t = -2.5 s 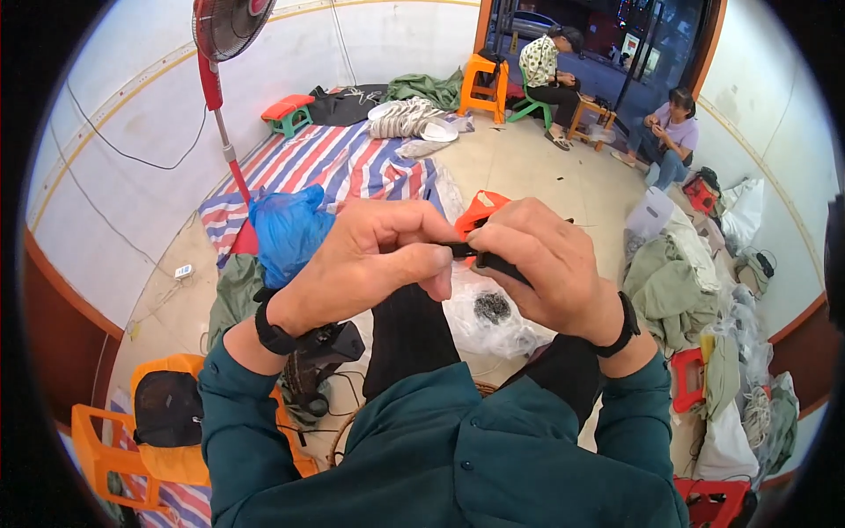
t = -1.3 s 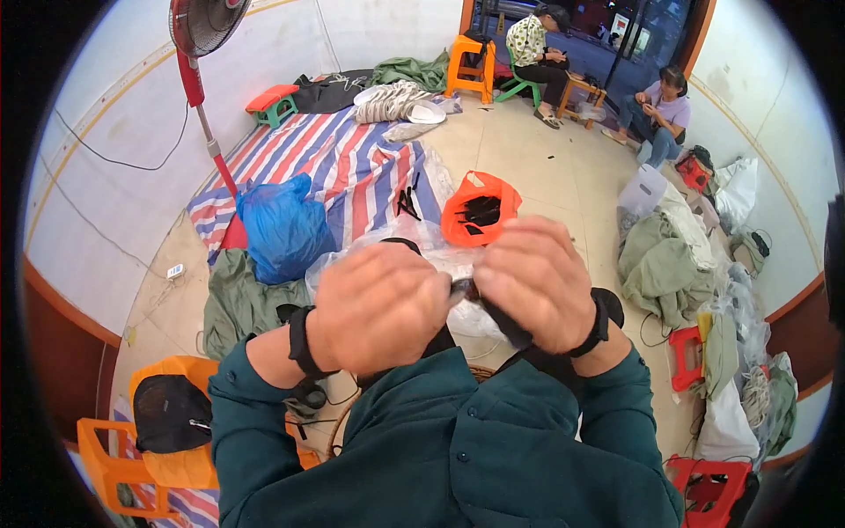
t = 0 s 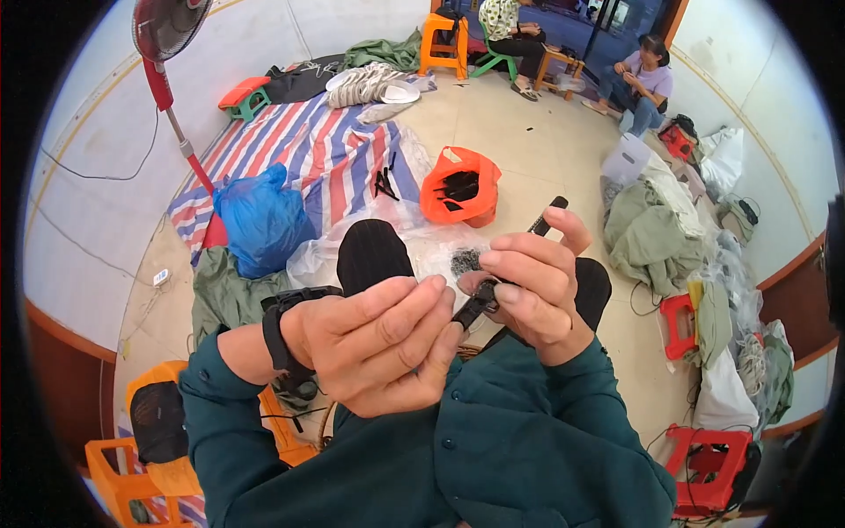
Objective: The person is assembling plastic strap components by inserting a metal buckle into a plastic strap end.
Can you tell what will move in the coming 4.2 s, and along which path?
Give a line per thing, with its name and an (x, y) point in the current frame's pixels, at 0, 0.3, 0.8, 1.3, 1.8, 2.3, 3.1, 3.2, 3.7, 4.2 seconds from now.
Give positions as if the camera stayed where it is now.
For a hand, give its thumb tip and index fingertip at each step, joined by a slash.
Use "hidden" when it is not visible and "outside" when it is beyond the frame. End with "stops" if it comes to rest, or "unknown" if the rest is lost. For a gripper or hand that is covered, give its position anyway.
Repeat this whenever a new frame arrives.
black plastic strap: (486, 293) (476, 285) (476, 211) (469, 228) (465, 233) (478, 241) (473, 233) (470, 232) (457, 252) (445, 270)
small metal buckle: (490, 293) (481, 286) (481, 193) (482, 207) (473, 217) (490, 217) (482, 214) (478, 215) (463, 227) (449, 247)
left hand: (437, 340)/(429, 331) (430, 325)/(421, 321) (406, 224)/(405, 204) (455, 241)/(472, 245) (453, 244)/(473, 246) (451, 277)/(473, 259) (439, 285)/(456, 271) (439, 287)/(456, 273) (444, 300)/(457, 287) (438, 289)/(456, 286)
right hand: (465, 278)/(504, 295) (464, 275)/(492, 284) (483, 197)/(474, 186) (493, 208)/(471, 195) (495, 208)/(469, 200) (510, 200)/(486, 200) (501, 212)/(474, 194) (494, 213)/(470, 195) (479, 224)/(453, 210) (461, 244)/(438, 239)

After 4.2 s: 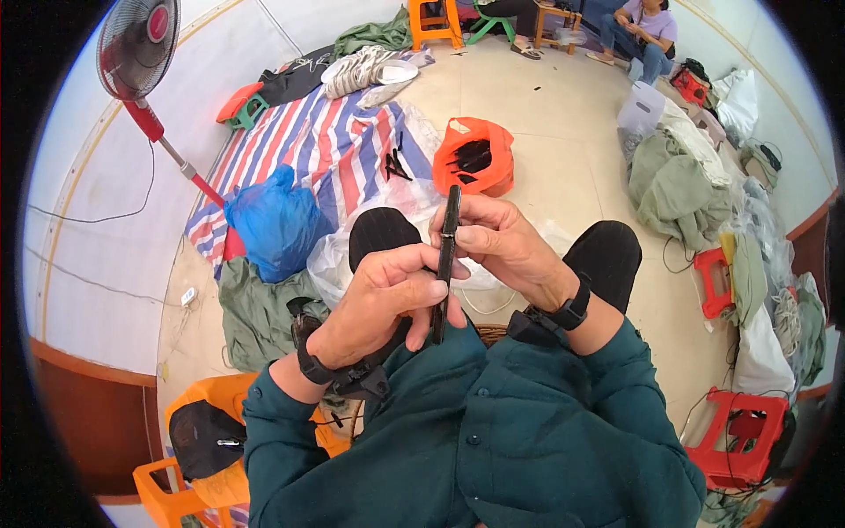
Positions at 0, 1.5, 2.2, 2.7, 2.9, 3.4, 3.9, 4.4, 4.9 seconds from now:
black plastic strap: (445, 261) (439, 279) (438, 279) (436, 282) stops
small metal buckle: (448, 235) (441, 253) (439, 252) (439, 252) (439, 253) (438, 259) (437, 254) (439, 248) (440, 247)
left hand: (439, 284)/(460, 277) (436, 290)/(455, 278) (430, 290)/(442, 290) (430, 290)/(442, 290) unknown
right hand: (459, 231)/(435, 226) (455, 247)/(436, 252) (456, 247)/(427, 246) (456, 249)/(429, 249) (456, 251)/(427, 249) (452, 234)/(429, 250) (451, 255)/(429, 249) (453, 240)/(430, 242) (455, 241)/(430, 243)

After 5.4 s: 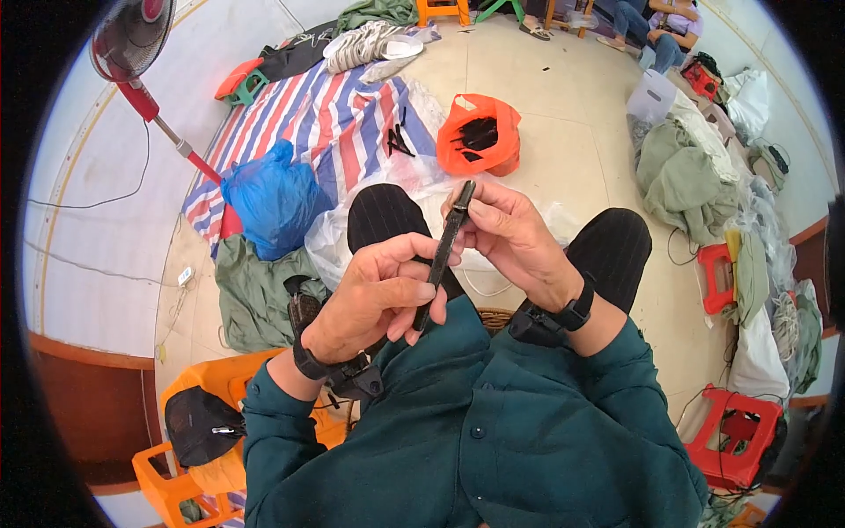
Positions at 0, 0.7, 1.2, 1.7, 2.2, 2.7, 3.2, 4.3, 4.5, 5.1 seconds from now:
black plastic strap: (442, 255) (432, 236) (433, 234) (475, 234) (471, 233) (465, 224) (483, 219) (459, 218) (457, 203) (473, 171)
small metal buckle: (459, 209) (521, 194) hidden hidden hidden hidden hidden hidden hidden hidden
left hand: (430, 288)/(450, 258) (427, 268)/(443, 243) (429, 258)/(442, 238) (469, 265)/(480, 246) (473, 272)/(480, 267) (463, 263)/(472, 266) (472, 262)/(479, 261) (455, 239)/(463, 241) (454, 218)/(465, 217) (474, 196)/(481, 179)
right hand: (477, 200)/(452, 201) (533, 195)/(518, 186) (505, 207)/(493, 205) (488, 234)/(474, 231) (474, 220)/(473, 228) (471, 201)/(471, 210) (494, 189)/(493, 193) (486, 177)/(478, 189) (508, 172)/(495, 182) (516, 193)/(503, 191)

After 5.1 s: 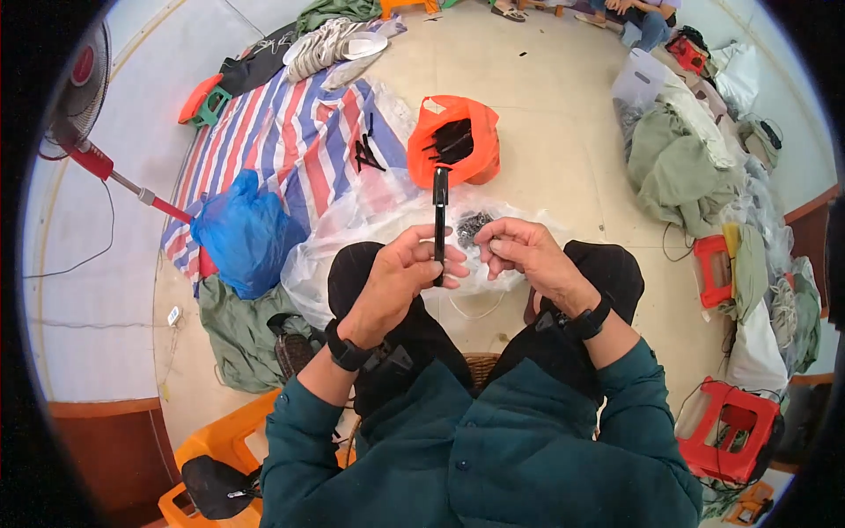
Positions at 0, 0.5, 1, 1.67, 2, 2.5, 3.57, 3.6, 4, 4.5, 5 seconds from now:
black plastic strap: (440, 227) (435, 206) (410, 202) (402, 204) (403, 203) (406, 184) (478, 165) (478, 165) (473, 177) (482, 196) (374, 176)
left hand: (442, 262)/(450, 234) (445, 250)/(446, 202) (421, 247)/(423, 199) (412, 247)/(415, 203) (411, 239)/(418, 204) (407, 203)/(415, 188) (481, 175)/(481, 178) (482, 175)/(481, 179) (475, 183)/(477, 184) (480, 206)/(483, 209) (371, 183)/(378, 183)
right hand: (493, 245)/(479, 242) (502, 237)/(490, 233) (501, 239)/(490, 235) (502, 240)/(491, 237) (499, 242)/(488, 240) (493, 246)/(484, 249) (502, 212)/(495, 214) (502, 212)/(496, 214) (492, 221)/(484, 221) (475, 242)/(478, 252) (476, 257)/(470, 263)

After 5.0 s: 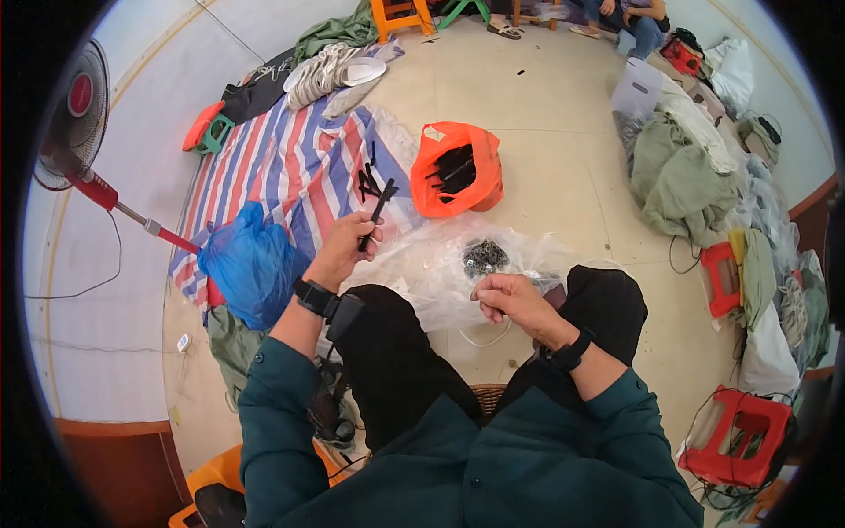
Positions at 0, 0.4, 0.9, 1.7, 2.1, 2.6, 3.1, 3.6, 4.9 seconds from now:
black plastic strap: (376, 215) (345, 259) (359, 270) (380, 286) (397, 279) hidden hidden hidden (350, 286)
left hand: (373, 222)/(381, 222) (344, 271)/(348, 268) (377, 327)/(378, 324) (372, 305)/(373, 308) (374, 299)/(375, 301) (372, 323)/(372, 320) (372, 359)/(372, 356) (371, 364)/(370, 360) (352, 304)/(353, 302)
right hand: (481, 295)/(475, 300) (479, 311)/(471, 310) (473, 331)/(466, 332) (475, 334)/(467, 336) (465, 334)/(458, 336) (466, 331)/(458, 331) (465, 331)/(459, 331) (465, 328)/(458, 330) (456, 341)/(448, 343)

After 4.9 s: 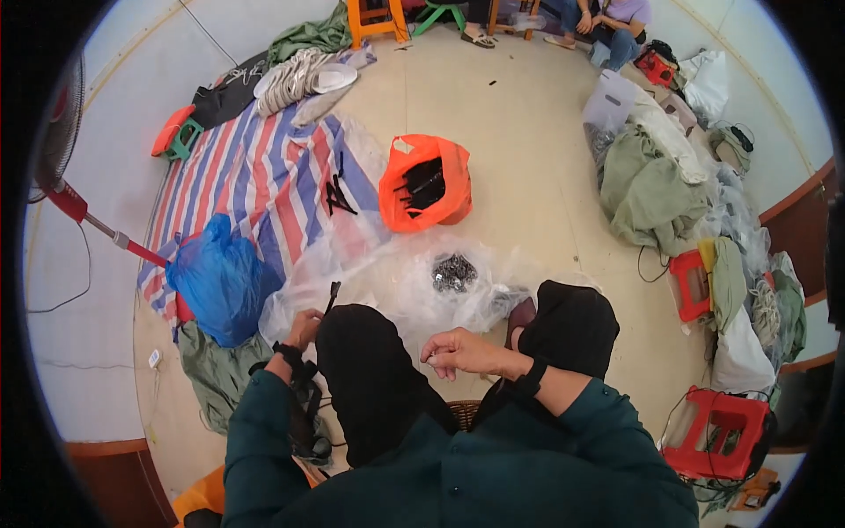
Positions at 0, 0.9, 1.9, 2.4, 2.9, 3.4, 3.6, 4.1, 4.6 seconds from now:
bunch of black plastic straps: (337, 197) (337, 197) (337, 197) (337, 197) (351, 188) (353, 187) (354, 188) (350, 171) (366, 164)
left hand: (333, 316)/(334, 314) (392, 231)/(395, 222) (344, 276)/(345, 272) (344, 220)/(339, 220) (360, 203)/(345, 208) (359, 208)/(347, 207) (357, 209)/(349, 208) (352, 185)/(346, 187) (362, 177)/(356, 170)
right hand: (437, 358)/(429, 360) (469, 358)/(459, 354) (477, 349)/(469, 349) (495, 330)/(490, 330) (495, 310)/(491, 314) (496, 308)/(492, 310) (496, 310)/(493, 312) (493, 303)/(491, 309) (496, 302)/(494, 309)

